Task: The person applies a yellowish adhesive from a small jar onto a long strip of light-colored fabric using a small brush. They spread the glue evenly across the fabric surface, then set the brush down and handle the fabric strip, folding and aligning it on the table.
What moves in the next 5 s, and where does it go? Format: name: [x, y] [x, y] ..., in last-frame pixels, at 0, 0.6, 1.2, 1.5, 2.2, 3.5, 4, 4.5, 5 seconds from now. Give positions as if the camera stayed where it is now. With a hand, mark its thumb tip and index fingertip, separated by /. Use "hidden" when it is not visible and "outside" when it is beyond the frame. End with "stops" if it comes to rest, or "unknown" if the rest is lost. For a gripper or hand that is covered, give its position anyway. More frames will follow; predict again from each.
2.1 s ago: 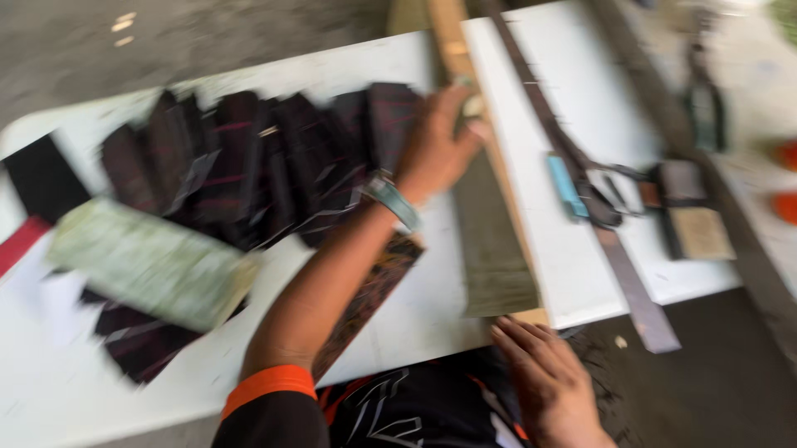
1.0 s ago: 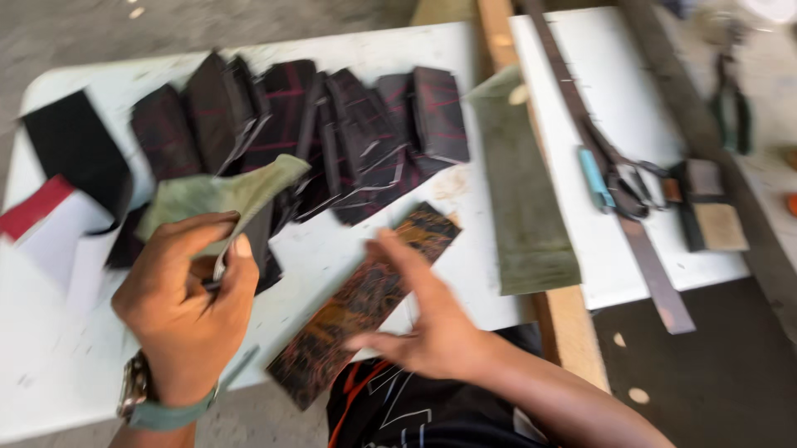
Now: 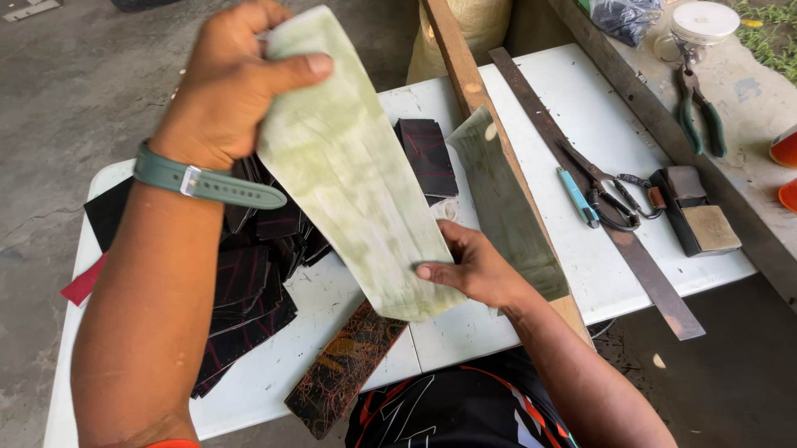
pale green glue-coated fabric strip with curled ends: [355, 174] [319, 159] [307, 160] [328, 190] [479, 202] [487, 200] [493, 200] stops
left hand: [331, 72]/[318, 46] [255, 69]/[248, 65] [220, 81]/[211, 59] [221, 55]/[210, 42] [442, 109]/[440, 108] [467, 111]/[462, 105] [475, 108]/[478, 97] [477, 115]/[472, 104] [481, 121]/[471, 103]
right hand: [421, 274]/[413, 232] [475, 305]/[466, 277] [408, 270]/[423, 185] [442, 278]/[438, 257] [557, 282]/[554, 259] [559, 254]/[555, 255] [560, 252]/[563, 251] [565, 249]/[567, 241] [566, 249]/[567, 244]

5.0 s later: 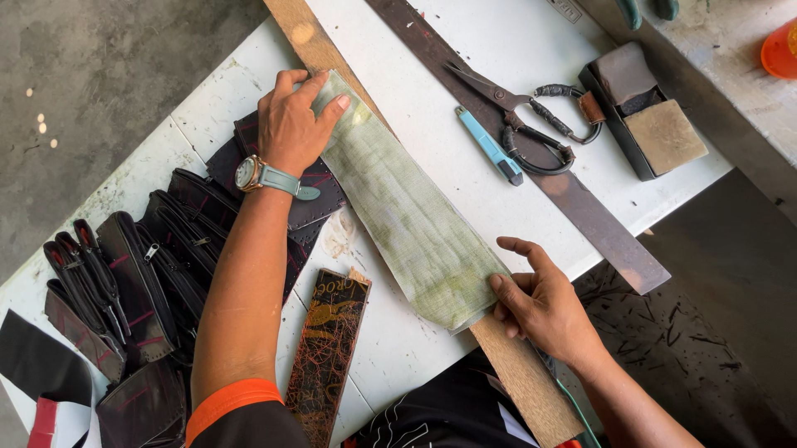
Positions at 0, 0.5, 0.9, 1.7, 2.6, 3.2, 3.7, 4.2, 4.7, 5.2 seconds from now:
pale green glue-coated fabric strip with curled ends: [405, 209] [404, 205] [404, 205] [413, 233] [283, 307] [429, 227] [417, 220] [407, 218] stops
long wooden beam: [420, 174] [420, 174] [420, 174] [415, 110] [481, 129] stops
left hand: [342, 102]/[323, 75] [342, 102]/[324, 72] [344, 99]/[316, 68] [335, 140]/[316, 110] [110, 205]/[92, 188] [376, 115]/[360, 108] [368, 111]/[362, 105] [375, 107]/[363, 98] [374, 107]/[361, 97] [374, 108]/[351, 90]
right hand: [489, 277]/[501, 246] [480, 277]/[495, 242] [485, 281]/[505, 243] [628, 318]/[666, 216] [480, 373]/[470, 337] [513, 291]/[533, 257] [516, 291]/[523, 278] [485, 304]/[498, 256] [484, 310]/[504, 280] [481, 310]/[499, 281]

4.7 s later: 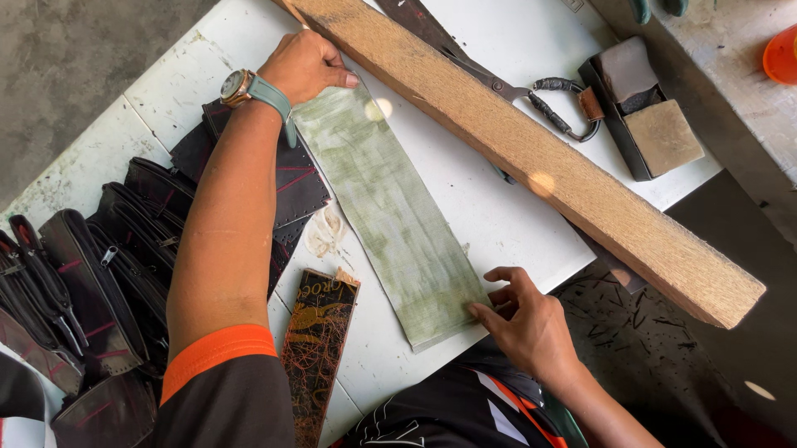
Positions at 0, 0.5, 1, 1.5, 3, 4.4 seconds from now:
pale green glue-coated fabric strip with curled ends: [386, 212] [392, 214] [397, 215] [390, 215] [399, 210] [404, 208]
left hand: [354, 85]/[339, 72] [355, 86]/[327, 65] [350, 89]/[349, 87] [371, 119]/[346, 77] [381, 127]/[348, 78] [380, 129]/[344, 83]
right hand: [475, 308]/[494, 276] [472, 309]/[489, 278] [474, 311]/[489, 277] [460, 321]/[469, 288] [484, 311]/[478, 288] [488, 303]/[480, 279]

